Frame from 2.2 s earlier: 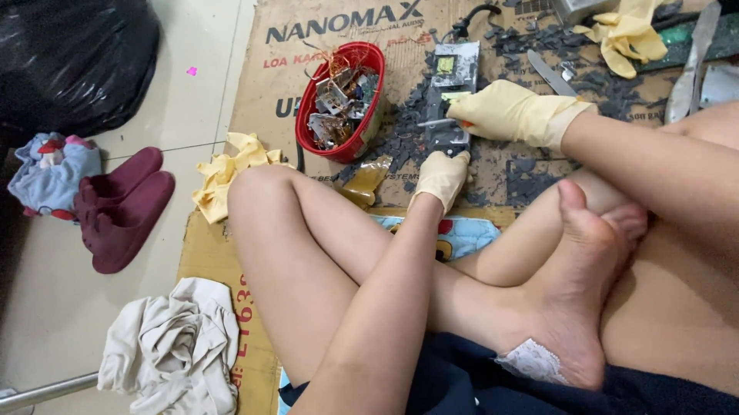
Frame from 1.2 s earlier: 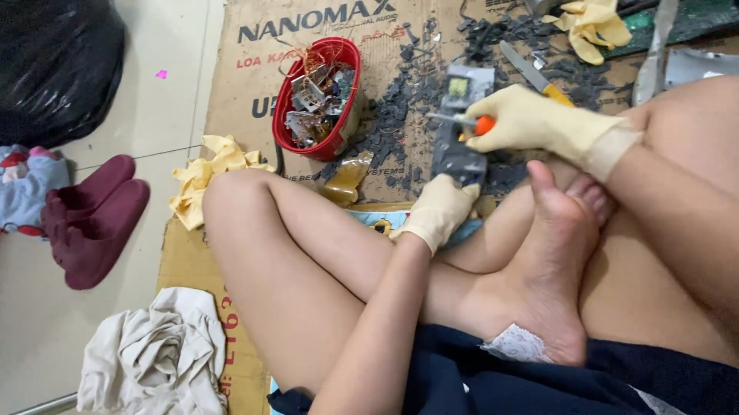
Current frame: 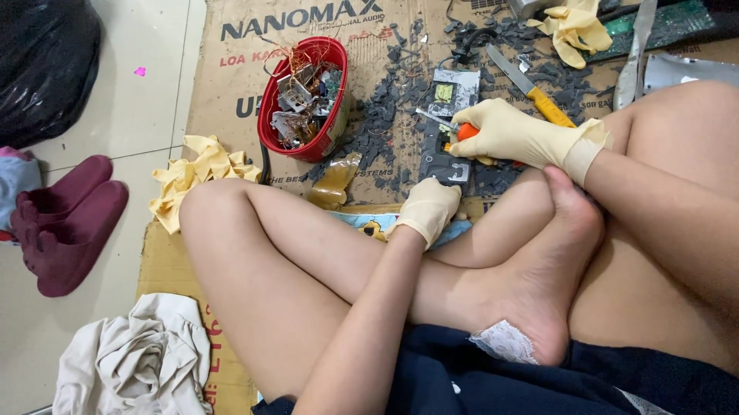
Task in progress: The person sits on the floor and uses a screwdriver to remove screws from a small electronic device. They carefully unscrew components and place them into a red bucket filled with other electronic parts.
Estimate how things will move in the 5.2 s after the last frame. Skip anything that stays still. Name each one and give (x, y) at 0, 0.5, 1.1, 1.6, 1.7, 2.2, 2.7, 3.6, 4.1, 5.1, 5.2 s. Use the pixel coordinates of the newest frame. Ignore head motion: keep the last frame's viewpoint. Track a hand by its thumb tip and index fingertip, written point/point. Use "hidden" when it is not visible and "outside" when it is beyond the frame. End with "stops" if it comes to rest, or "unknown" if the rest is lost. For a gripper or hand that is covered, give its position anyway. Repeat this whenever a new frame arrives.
orange and blue screwdriver: (465, 131) (469, 127) (460, 135) (454, 142) (461, 138) (518, 100) (518, 108) (494, 180) (490, 179) stops
left hand: (462, 191)/(445, 197) (463, 189)/(454, 202) (459, 188)/(451, 198) (463, 187)/(449, 197) (459, 184)/(450, 197) (448, 180)/(458, 193) (448, 179)/(453, 194) (455, 162)/(440, 183) (443, 169)/(437, 185) (437, 185)/(440, 188) (437, 185)/(440, 188)
right hand: (458, 151)/(453, 134) (456, 140)/(462, 125) (451, 151)/(467, 142) (454, 147)/(466, 143) (458, 143)/(466, 141) (492, 84)/(483, 100) (489, 96)/(477, 113) (474, 168)/(479, 161) (482, 187)/(482, 177) (477, 184)/(484, 165) (474, 181)/(483, 167)

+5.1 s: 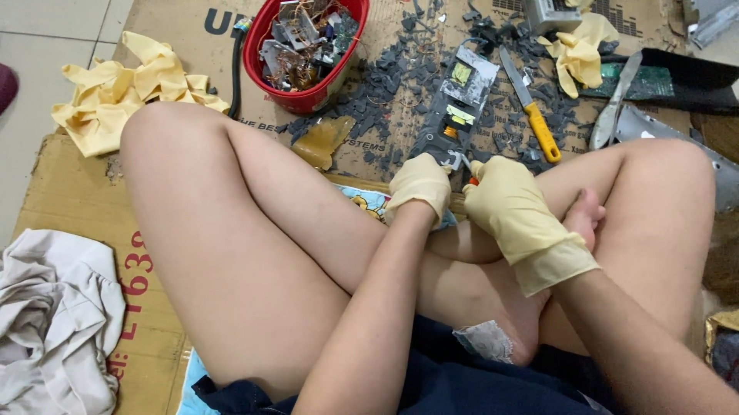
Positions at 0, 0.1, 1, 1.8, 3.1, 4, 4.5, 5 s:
orange and blue screwdriver: (475, 180) (474, 176) (460, 172) (461, 150) (461, 158) (465, 194) (494, 180) (526, 165)
dark grey electronic circuit module: (457, 111) (456, 109) (442, 101) (442, 102) (446, 103) (446, 104) (445, 103) (451, 108)
left hand: (432, 175)/(428, 178) (430, 175)/(428, 179) (421, 170)/(417, 174) (428, 168)/(421, 173) (433, 171)/(425, 176) (432, 171)/(423, 176) (423, 177)/(419, 180) (445, 164)/(424, 175)
right hand: (466, 182)/(472, 166) (465, 179)/(470, 167) (453, 175)/(462, 154) (466, 160)/(464, 157) (454, 178)/(486, 138) (451, 175)/(454, 131) (560, 113)/(539, 64) (507, 152)/(503, 143)

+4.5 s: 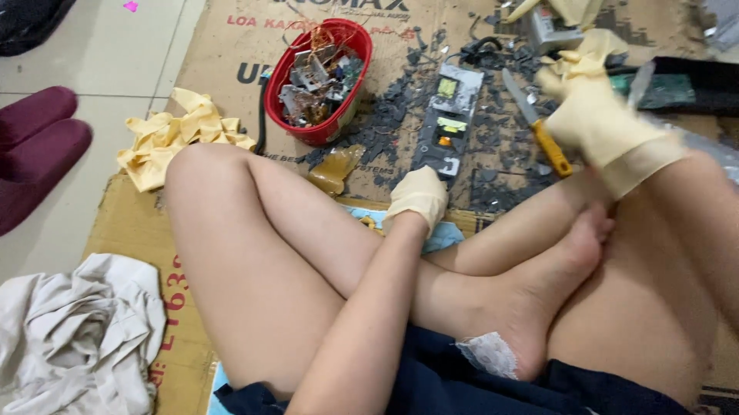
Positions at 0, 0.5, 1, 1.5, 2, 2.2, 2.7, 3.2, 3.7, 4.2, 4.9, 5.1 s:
orange and blue screwdriver: (501, 191) (532, 175) (490, 172) (487, 168) (489, 176) (488, 175) (488, 169) (496, 163) (498, 163) (496, 163) (494, 166) (491, 167)
left hand: (432, 190)/(429, 193) (451, 177)/(433, 188) (461, 165)/(421, 147) (461, 165)/(417, 144) (457, 166)/(416, 145) (456, 166)/(415, 144) (461, 154)/(431, 118) (460, 148)/(446, 144) (450, 139)/(441, 142) (435, 132)/(442, 139) (410, 138)/(360, 98) (464, 152)/(412, 137)
right hand: (560, 124)/(538, 80) (511, 163)/(508, 156) (480, 176)/(475, 168) (475, 171)/(474, 150) (480, 177)/(472, 160) (478, 178)/(470, 162) (477, 168)/(471, 151) (488, 158)/(483, 139) (490, 157)/(486, 140) (489, 158)/(484, 138) (484, 163)/(479, 144) (481, 165)/(474, 145)

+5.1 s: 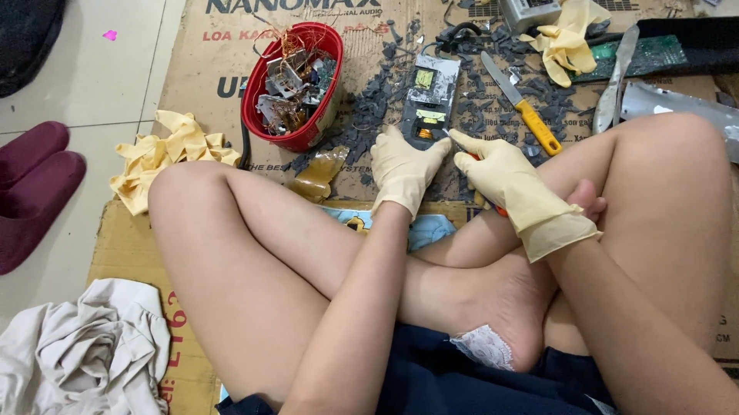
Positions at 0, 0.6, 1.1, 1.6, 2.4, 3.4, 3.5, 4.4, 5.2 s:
orange and blue screwdriver: (477, 158) (476, 170) (478, 172) (458, 168) (460, 164) (468, 161) (467, 171) (464, 171) (455, 172)
left hand: (449, 145)/(397, 133) (442, 171)/(392, 128) (440, 169)/(393, 124) (428, 162)/(401, 134) (441, 171)/(401, 135) stops
right hand: (466, 157)/(459, 137) (463, 165)/(457, 154) (466, 165)/(460, 156) (448, 172)/(451, 158) (455, 161)/(454, 122) (455, 150)/(457, 144) (460, 149)/(456, 143) (463, 152)/(453, 155) (451, 155)/(452, 150)

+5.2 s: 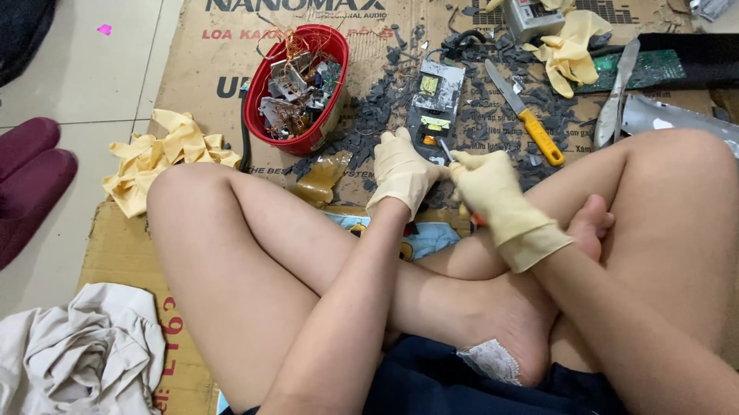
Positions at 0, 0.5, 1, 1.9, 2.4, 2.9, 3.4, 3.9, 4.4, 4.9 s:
orange and blue screwdriver: (460, 179) (465, 172) (474, 183) (473, 182) (473, 186) (469, 180) (462, 183) (466, 181) stops
right hand: (456, 162)/(456, 157) (459, 147)/(458, 138) (472, 160)/(469, 164) (472, 159)/(469, 162) (472, 164)/(469, 166) (469, 158)/(468, 165) (461, 158)/(460, 162) (463, 158)/(458, 157) (465, 151)/(466, 157) (459, 158)/(461, 157)

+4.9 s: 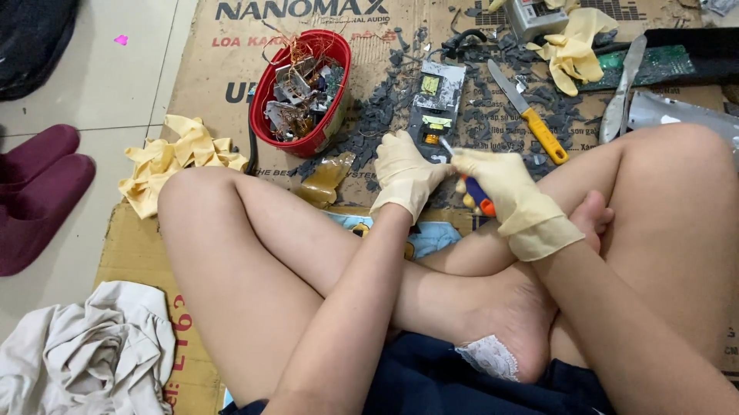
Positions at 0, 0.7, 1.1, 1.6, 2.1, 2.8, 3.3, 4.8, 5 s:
left hand: (451, 172)/(405, 140) (445, 174)/(408, 148) (438, 156)/(407, 146) (446, 171)/(407, 142) (449, 171)/(405, 140) (448, 171)/(407, 145) (450, 171)/(406, 142) (442, 172)/(405, 147) (442, 174)/(404, 148)

